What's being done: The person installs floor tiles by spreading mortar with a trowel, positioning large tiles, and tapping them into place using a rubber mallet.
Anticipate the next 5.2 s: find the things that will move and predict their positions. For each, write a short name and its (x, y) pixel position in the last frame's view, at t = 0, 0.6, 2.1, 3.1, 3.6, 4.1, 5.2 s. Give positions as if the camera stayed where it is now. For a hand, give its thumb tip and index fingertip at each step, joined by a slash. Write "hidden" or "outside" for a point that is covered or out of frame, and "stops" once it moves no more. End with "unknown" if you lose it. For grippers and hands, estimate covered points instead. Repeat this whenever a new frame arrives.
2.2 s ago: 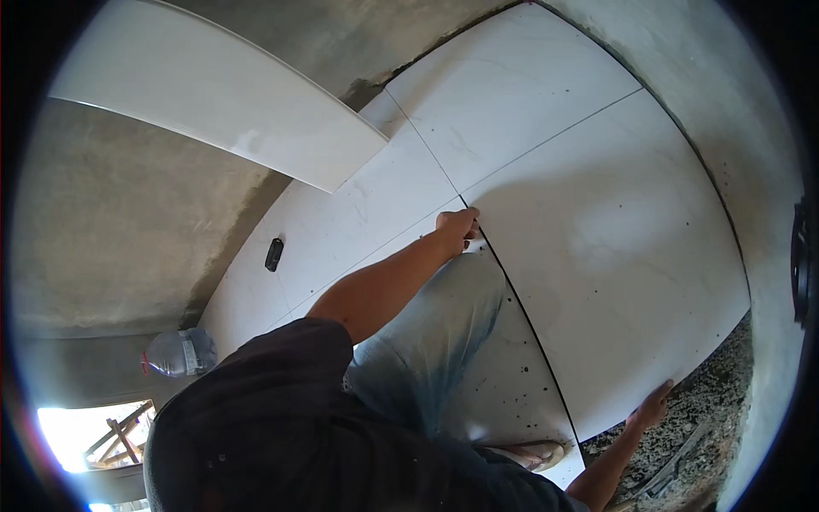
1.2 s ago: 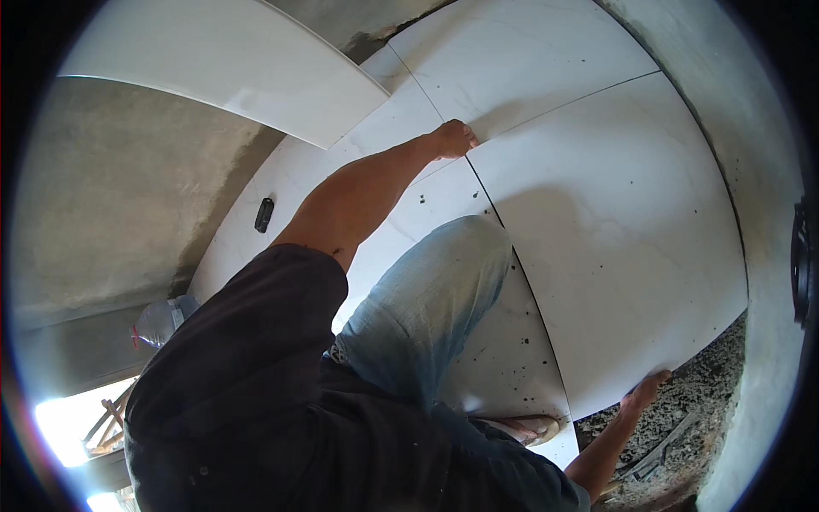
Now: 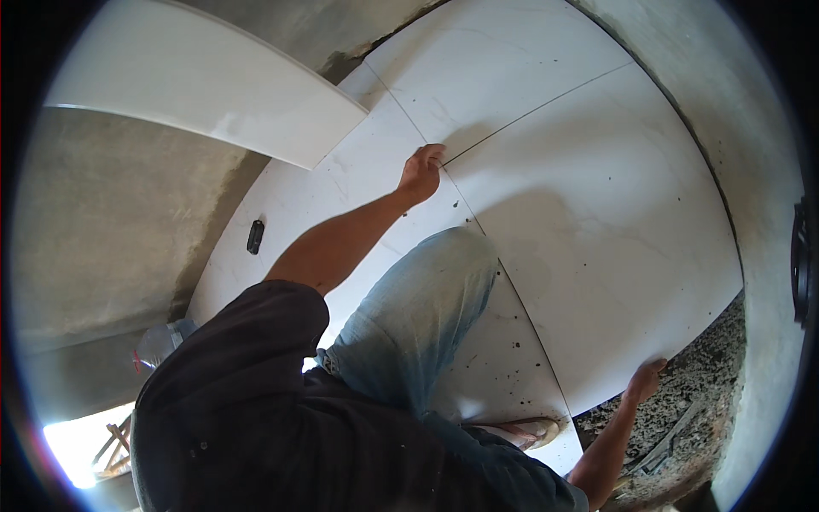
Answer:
rubber mallet with wooden handle: hidden hidden (615, 360) (661, 398) (655, 307) (558, 259) (562, 258)
left hand: (439, 163)/(446, 155) (469, 188)/(461, 153) (524, 156)/(488, 131) (512, 155)/(474, 128) (504, 178)/(482, 138) (500, 176)/(475, 139) (455, 180)/(424, 164)
right hand: (667, 360)/(641, 373) (655, 352)/(639, 370) (598, 387)/(599, 387) (660, 404)/(645, 398) (631, 341)/(636, 345) (556, 285)/(556, 298) (555, 286)/(559, 300)

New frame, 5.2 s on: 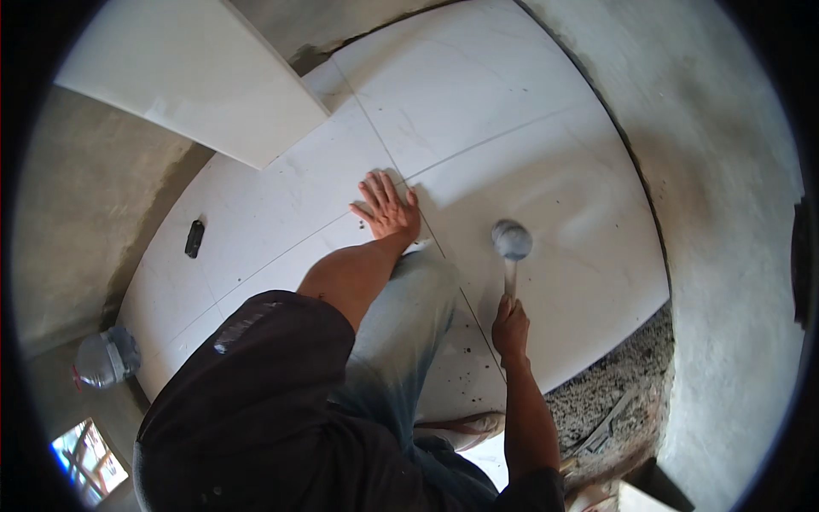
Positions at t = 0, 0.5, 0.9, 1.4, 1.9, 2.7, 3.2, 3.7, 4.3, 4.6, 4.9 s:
rubber mallet with wooden handle: (511, 271) (573, 311) (585, 255) (614, 186) (600, 257) (636, 269) (630, 292) (595, 433) (612, 401) (548, 342) (566, 321)
left hand: (410, 192)/(380, 173) (418, 171)/(406, 143) (494, 169)/(492, 134) (550, 164)/(545, 123) (550, 157)/(545, 119) (541, 149)/(539, 114) (535, 144)/(533, 110) (488, 436)/(508, 420) (500, 402)/(506, 392) (513, 259)/(519, 224) unknown
right hand: (505, 296)/(506, 307) (565, 338)/(561, 348) (576, 278)/(574, 289) (604, 211)/(598, 225) (579, 275)/(575, 285) (608, 291)/(604, 301) (628, 310)/(618, 320) (581, 453)/(569, 459) (566, 431)/(574, 419) (535, 381)/(529, 385) (545, 373)/(533, 378)

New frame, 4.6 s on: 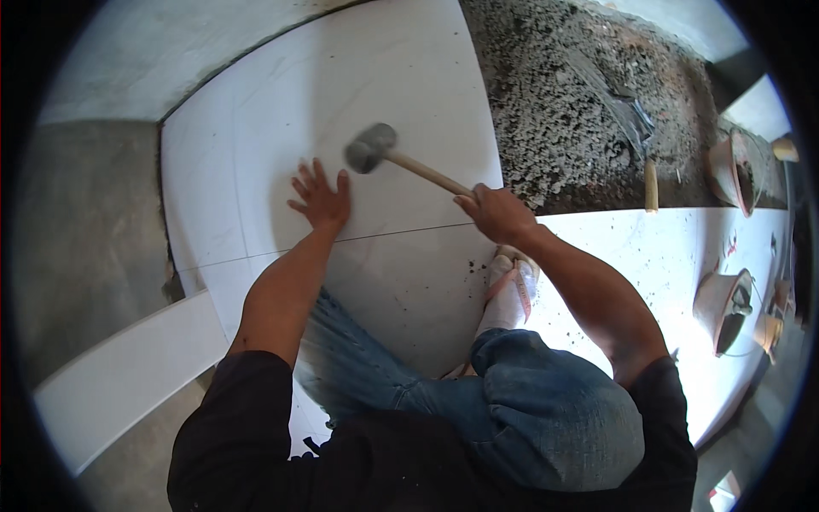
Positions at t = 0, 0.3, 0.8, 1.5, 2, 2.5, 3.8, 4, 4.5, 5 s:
rubber mallet with wooden handle: (412, 166) (397, 138) (376, 98) (395, 95) (414, 86) (429, 73) (416, 82) (413, 81) (434, 59) (425, 45)
right hand: (456, 196)/(476, 200) (453, 179)/(475, 190) (427, 134)/(455, 150) (435, 127)/(458, 140) (453, 112)/(468, 124) (455, 113)/(470, 125) (451, 115)/(460, 154) (449, 113)/(456, 153) (456, 96)/(468, 129) (438, 69)/(445, 98)

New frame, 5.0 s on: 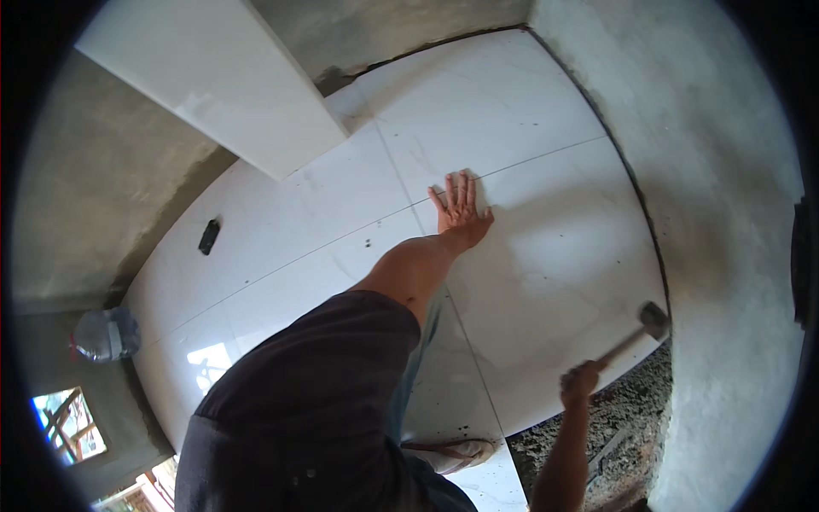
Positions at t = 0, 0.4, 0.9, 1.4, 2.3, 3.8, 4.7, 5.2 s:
rubber mallet with wooden handle: (624, 344) (613, 350) (582, 313) (593, 318) (599, 315) (629, 324) (574, 440) (569, 339)
left hand: (488, 210)/(468, 175) (564, 190)/(557, 152) unknown
right hand: (606, 356)/(585, 368) (587, 361)/(558, 360) (561, 342)/(533, 347) (556, 345)/(525, 347) (553, 320)/(521, 326) (604, 337)/(575, 336) (528, 468)/(521, 465) (546, 392)/(546, 400)

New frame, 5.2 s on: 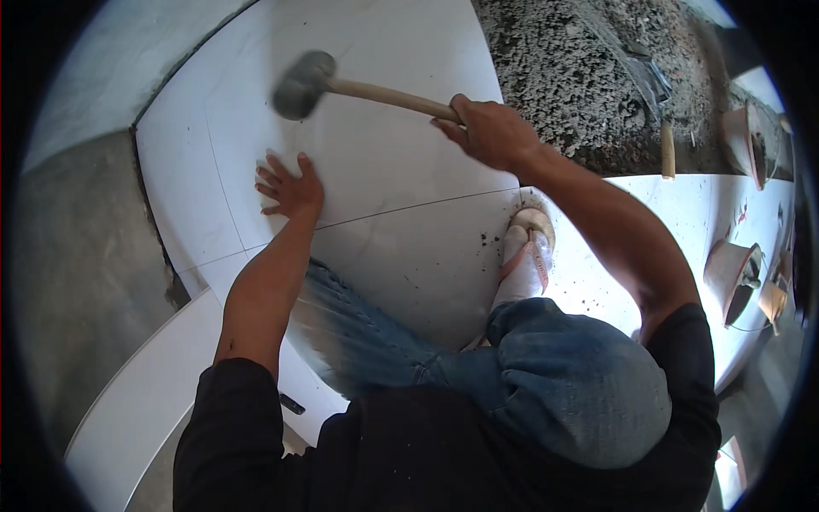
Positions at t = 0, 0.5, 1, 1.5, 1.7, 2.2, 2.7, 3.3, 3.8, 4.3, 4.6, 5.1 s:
rubber mallet with wooden handle: (365, 92) (416, 56) (429, 72) (442, 71) (443, 53) (405, 46) (396, 52) (402, 34) (422, 54) (385, 48) (411, 38) (415, 40)
left hand: (307, 152)/(272, 154) (311, 157)/(277, 153) (361, 140)/(321, 128) (358, 135)/(318, 123) unknown
right hand: (445, 127)/(470, 123) (475, 117)/(496, 128) (477, 131)/(499, 137) (476, 117)/(494, 125) (482, 122)/(502, 129) (449, 95)/(472, 104) (442, 84)/(464, 93) (446, 86)/(465, 92) (463, 92)/(480, 100) (436, 85)/(456, 94) (437, 90)/(456, 100) (449, 82)/(464, 90)

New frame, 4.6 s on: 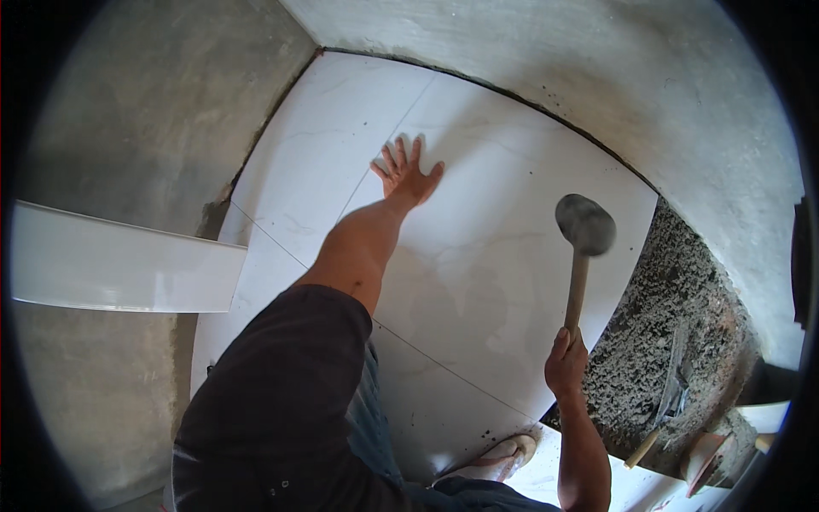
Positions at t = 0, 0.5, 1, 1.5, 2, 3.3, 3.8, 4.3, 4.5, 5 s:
rubber mallet with wooden handle: (578, 271) (578, 273) (577, 272) (608, 250) (596, 276) (525, 323) (562, 305) (560, 302) (567, 302) (572, 293)
right hand: (559, 327)/(560, 338) (569, 327)/(570, 335) (575, 327)/(572, 335) (594, 309)/(586, 326) (581, 333)/(578, 333) (536, 374)/(546, 371) (559, 360)/(563, 364) (559, 355)/(558, 356) (562, 351)/(567, 354) (561, 345)/(564, 353)

